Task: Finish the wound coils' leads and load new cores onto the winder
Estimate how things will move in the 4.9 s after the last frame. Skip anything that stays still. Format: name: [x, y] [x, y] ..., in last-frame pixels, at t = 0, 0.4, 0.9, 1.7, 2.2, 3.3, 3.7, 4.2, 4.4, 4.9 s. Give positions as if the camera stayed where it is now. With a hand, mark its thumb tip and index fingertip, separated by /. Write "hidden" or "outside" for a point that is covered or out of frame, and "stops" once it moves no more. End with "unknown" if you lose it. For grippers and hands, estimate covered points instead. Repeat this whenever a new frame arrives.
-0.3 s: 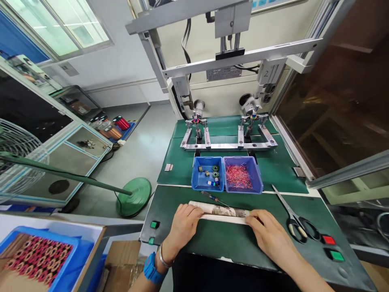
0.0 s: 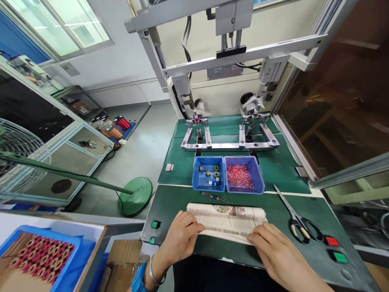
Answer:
newspaper wrapper roll: [225, 222] [229, 236] [231, 258] [232, 263] [250, 240] [237, 226] [237, 226] [228, 221] [224, 237] [239, 247]
stack of green stator cores: hidden hidden [248, 230] [232, 224] hidden hidden hidden hidden [215, 216] [215, 216]
small blue and white caps: [212, 183] [212, 183] [212, 183] [212, 183] hidden hidden hidden hidden hidden [200, 206]
left hand: [195, 228]/[204, 231] [220, 275]/[225, 230] [221, 235]/[225, 213] [220, 229]/[222, 214] [214, 184]/[218, 182] [210, 182]/[214, 184] [212, 184]/[213, 186] [216, 185]/[213, 184] [215, 185]/[213, 184] [202, 201]/[202, 202]
right hand: [259, 240]/[250, 245] [267, 274]/[250, 282] [273, 291]/[262, 289] [239, 234]/[234, 220] [250, 231]/[241, 209] [197, 159]/[200, 158] [234, 196]/[233, 194] [255, 232]/[253, 211] [254, 261]/[249, 239] [271, 242]/[263, 230]

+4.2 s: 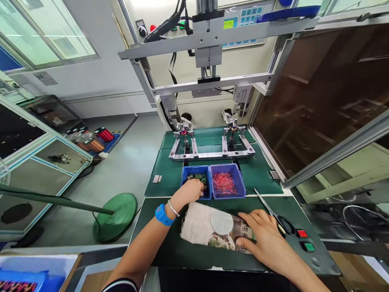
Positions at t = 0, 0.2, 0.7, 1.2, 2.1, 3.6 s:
newspaper wrapper roll: [216, 228] [212, 243] [227, 252] [217, 263] [218, 249] [204, 251]
small blue and white caps: hidden hidden [188, 214] [184, 236] [180, 241] [170, 232]
left hand: [204, 193]/[201, 192] [203, 193]/[201, 193] [190, 208]/[191, 209] [194, 231]/[192, 243] [189, 233]/[190, 245] [178, 224]/[180, 231]
right hand: [240, 235]/[238, 215] [240, 262]/[234, 241] [254, 242]/[247, 232] [239, 237]/[230, 225] [194, 193]/[194, 186] [216, 252]/[209, 235]

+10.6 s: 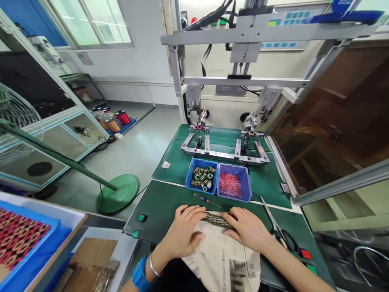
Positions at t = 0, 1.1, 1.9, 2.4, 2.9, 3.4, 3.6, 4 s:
newspaper wrapper roll: [224, 255] [221, 248] [217, 249] [218, 235] [218, 238] [213, 242] [212, 240] [216, 237]
stack of green stator cores: [219, 221] [209, 219] [200, 213] [192, 214] [190, 213] [180, 211] [188, 203] [202, 167]
left hand: [199, 233]/[207, 218] [197, 233]/[204, 214] [190, 225]/[195, 213] [189, 223]/[194, 213] [187, 222]/[192, 207] [178, 226]/[178, 206] [180, 228]/[181, 205] [178, 234]/[183, 206]
right hand: [223, 229]/[222, 215] [217, 205]/[215, 207] [204, 213]/[198, 204] [192, 171]/[195, 169] [207, 172]/[204, 171] [183, 216]/[183, 210] [188, 203]/[191, 201] [197, 166]/[200, 163]

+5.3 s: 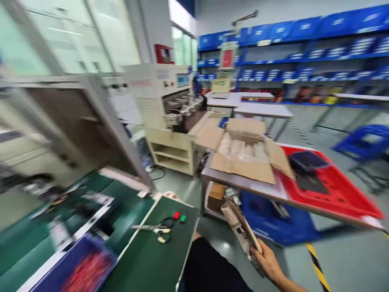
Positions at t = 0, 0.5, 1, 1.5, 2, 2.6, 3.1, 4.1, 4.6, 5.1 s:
newspaper wrapper roll: [242, 231] [287, 217] hidden hidden hidden hidden hidden hidden hidden hidden
right hand: [250, 244]/[253, 251] [284, 215]/[287, 215] outside outside outside [134, 247]/[134, 242] [153, 231]/[154, 227] outside outside unknown

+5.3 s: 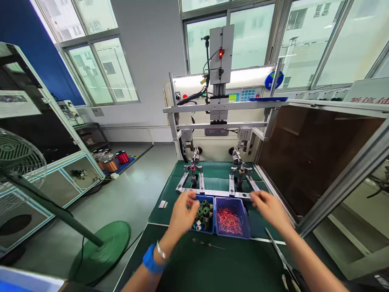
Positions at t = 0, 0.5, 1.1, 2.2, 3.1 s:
red wound coil: [193, 168] [193, 167] [198, 169] [202, 272] [202, 272]
copper wound coil: [243, 170] [243, 163] [218, 284] [217, 278] hidden
green stator core: hidden hidden hidden [219, 225] [242, 168]
left hand: [197, 202]/[197, 196] [194, 161]/[195, 164] [195, 162]/[198, 165] [192, 209]/[192, 205] [193, 208]/[193, 199]
right hand: [247, 194]/[249, 199] [242, 155]/[240, 160] outside/[213, 287] [211, 241]/[213, 223] [240, 169]/[244, 167]

